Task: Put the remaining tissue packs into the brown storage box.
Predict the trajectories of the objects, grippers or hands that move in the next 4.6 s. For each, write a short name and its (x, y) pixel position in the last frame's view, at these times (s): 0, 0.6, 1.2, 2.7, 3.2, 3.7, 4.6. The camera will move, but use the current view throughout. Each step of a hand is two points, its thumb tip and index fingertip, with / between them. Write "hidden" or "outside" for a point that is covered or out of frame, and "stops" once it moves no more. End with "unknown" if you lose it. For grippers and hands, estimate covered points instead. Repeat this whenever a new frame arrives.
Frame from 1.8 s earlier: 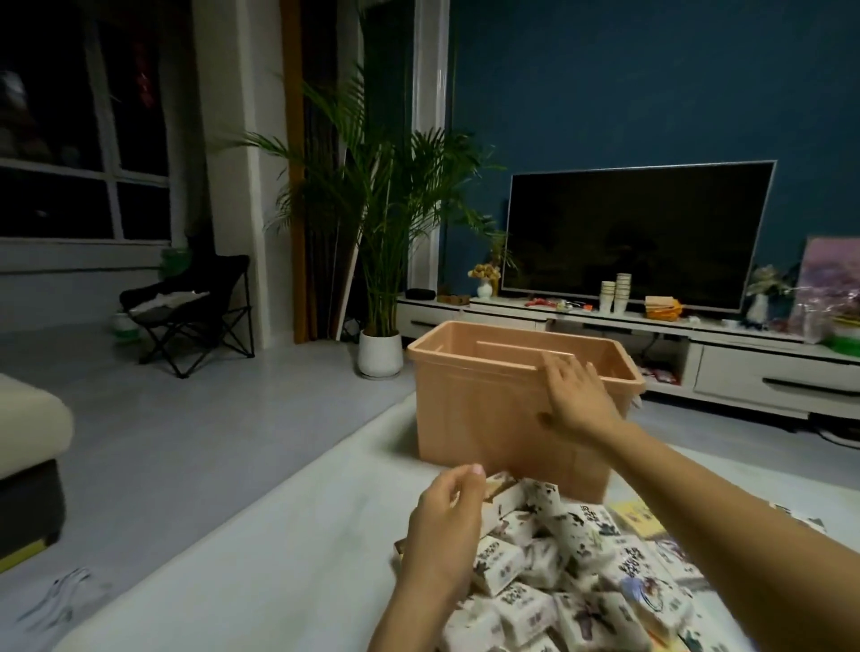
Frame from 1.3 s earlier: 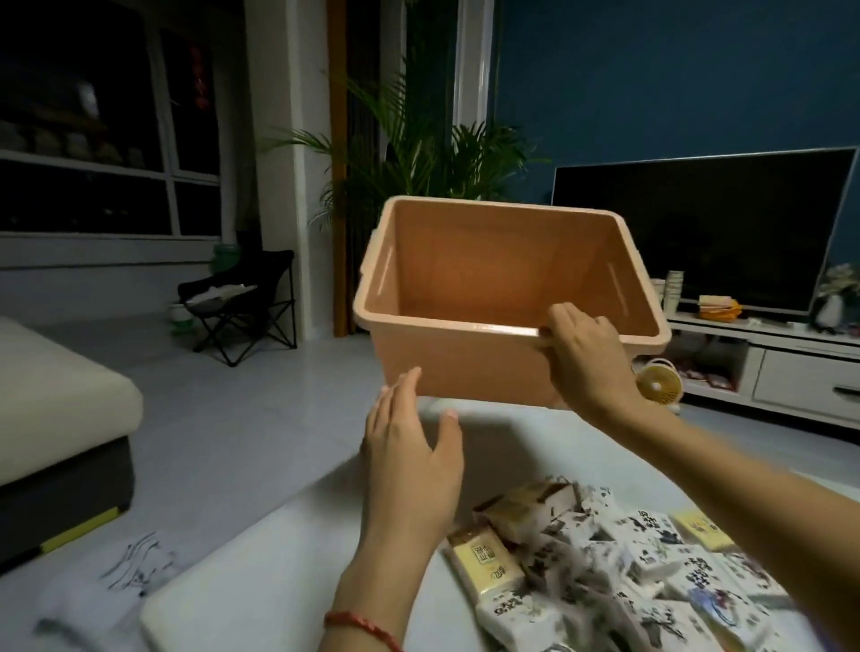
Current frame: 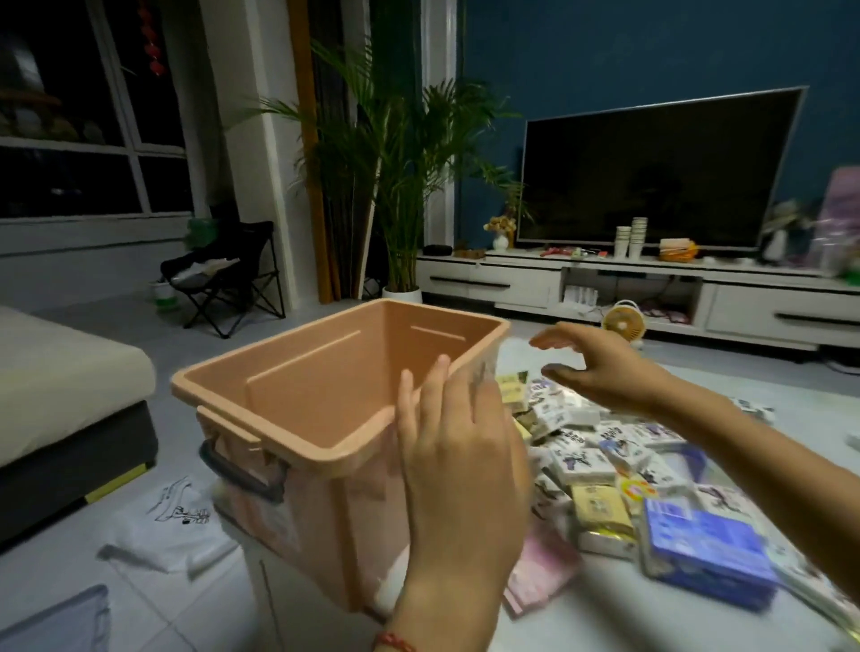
brown plastic storage box: (343, 430) (363, 406) stops
blue and mint green tissue pack: hidden outside outside (574, 365) (380, 387) (383, 430) (377, 386)
pale blue and pink tissue pack: hidden hidden hidden (671, 380) (410, 357) (392, 397) (393, 366)
left hand: (500, 417)/(496, 399) (771, 515)/(768, 496) (788, 492)/(806, 477) (552, 355)/(553, 327) (372, 384)/(373, 383) (372, 423)/(364, 432) (408, 311)/(414, 327)
right hand: (536, 366)/(522, 339) outside outside (583, 420)/(600, 352) (394, 370)/(394, 357) (407, 392)/(416, 394) (416, 291)/(404, 286)

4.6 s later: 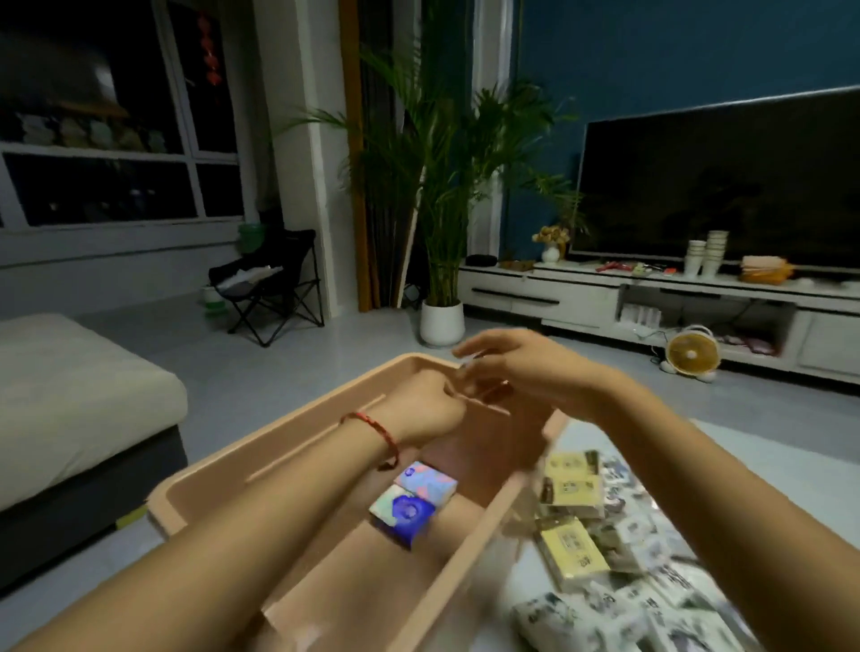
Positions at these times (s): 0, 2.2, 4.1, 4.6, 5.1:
lavender patterned tissue pack: hidden outside hidden hidden (376, 569)
left hand: (450, 400)/(457, 423) outside unknown
right hand: (463, 373)/(447, 362) outside unknown

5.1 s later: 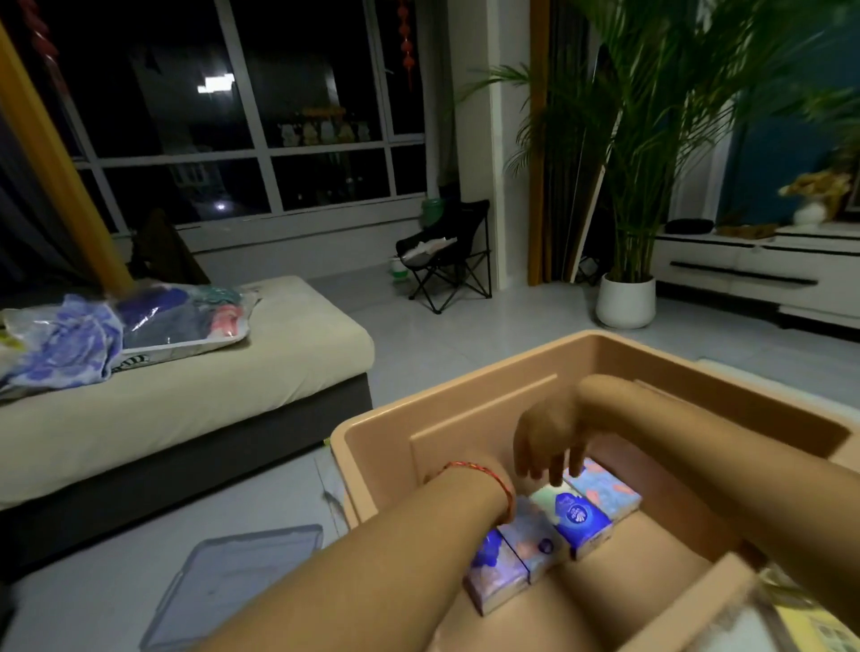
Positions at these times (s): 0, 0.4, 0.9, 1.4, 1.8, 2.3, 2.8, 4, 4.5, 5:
brown plastic storage box: (585, 504) (582, 494) (607, 559) (724, 649) stops
left hand: (505, 492)/(488, 490) (471, 489)/(474, 501) unknown
right hand: (538, 466)/(521, 478) (536, 548)/(545, 589) outside unknown

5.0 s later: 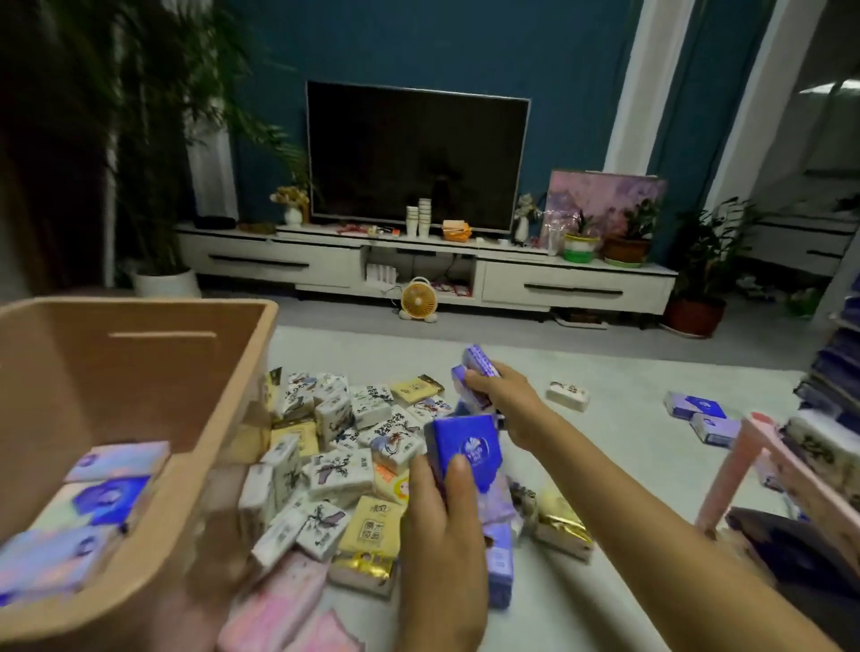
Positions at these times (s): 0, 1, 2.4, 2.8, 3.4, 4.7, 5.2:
lilac and pink tissue pack: (470, 464) outside outside outside stops
blue and pale green tissue pack: (480, 366) outside outside outside stops
blue and pastel tissue pack: (468, 390) (297, 461) (297, 461) (297, 461) (356, 485) hidden hidden
left hand: (454, 444)/(469, 456) outside outside outside (374, 387)/(369, 414) unknown
right hand: (466, 376)/(467, 373) outside outside outside (336, 514)/(354, 452) unknown

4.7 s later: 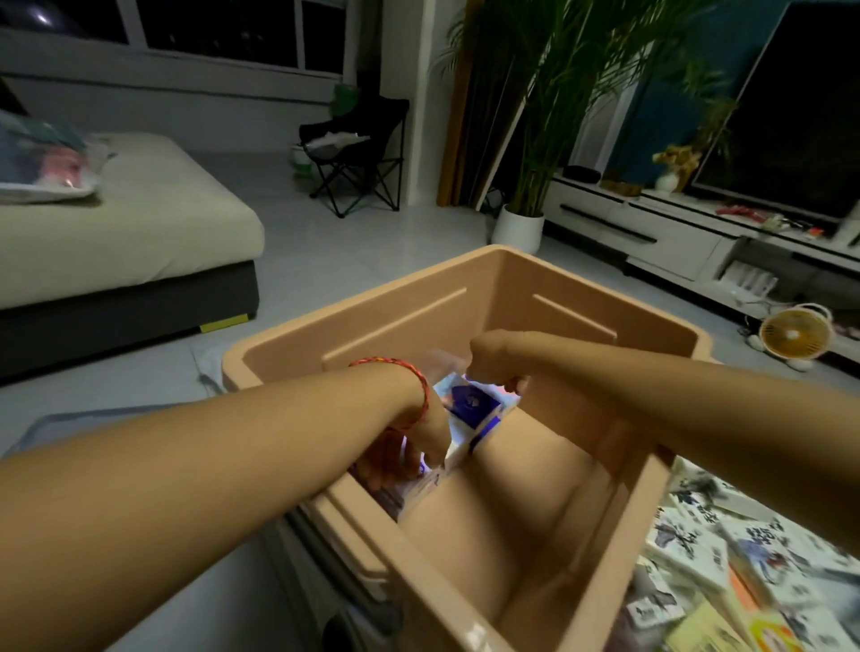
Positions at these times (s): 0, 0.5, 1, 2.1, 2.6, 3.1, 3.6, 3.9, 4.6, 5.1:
blue and pink tissue pack: hidden hidden hidden outside outside outside outside (561, 340) (479, 401) (486, 388)
purple floral tissue pack: hidden hidden hidden outside outside hidden hidden hidden (481, 366) (500, 367)

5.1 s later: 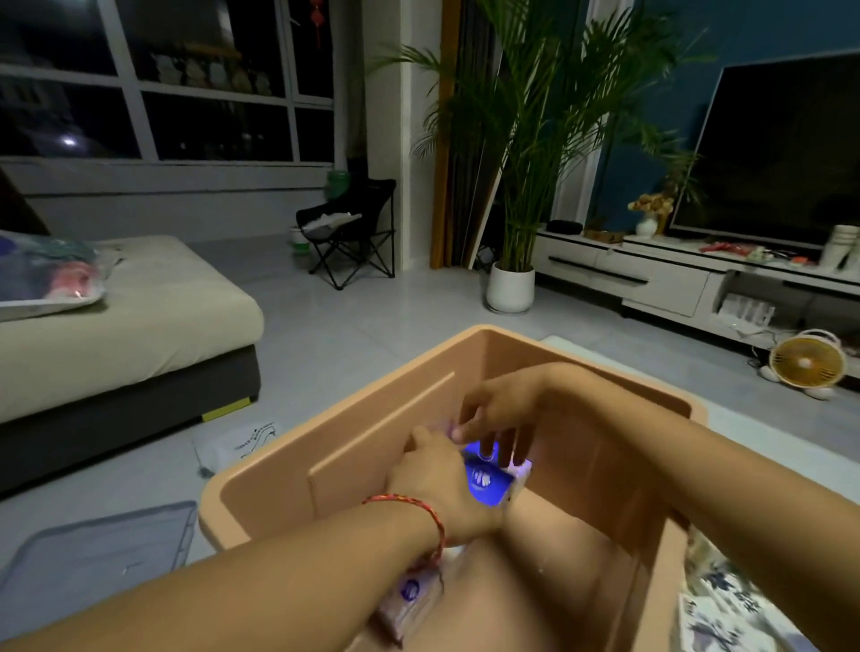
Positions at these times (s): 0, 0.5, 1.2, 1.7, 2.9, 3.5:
blue and pink tissue pack: (484, 480) (464, 494) (464, 494) (464, 494) (464, 494) hidden
left hand: (509, 499)/(453, 458) (430, 543)/(409, 564) unknown
right hand: (460, 443)/(466, 432) (495, 462)/(518, 455) (519, 478)/(525, 462) unknown

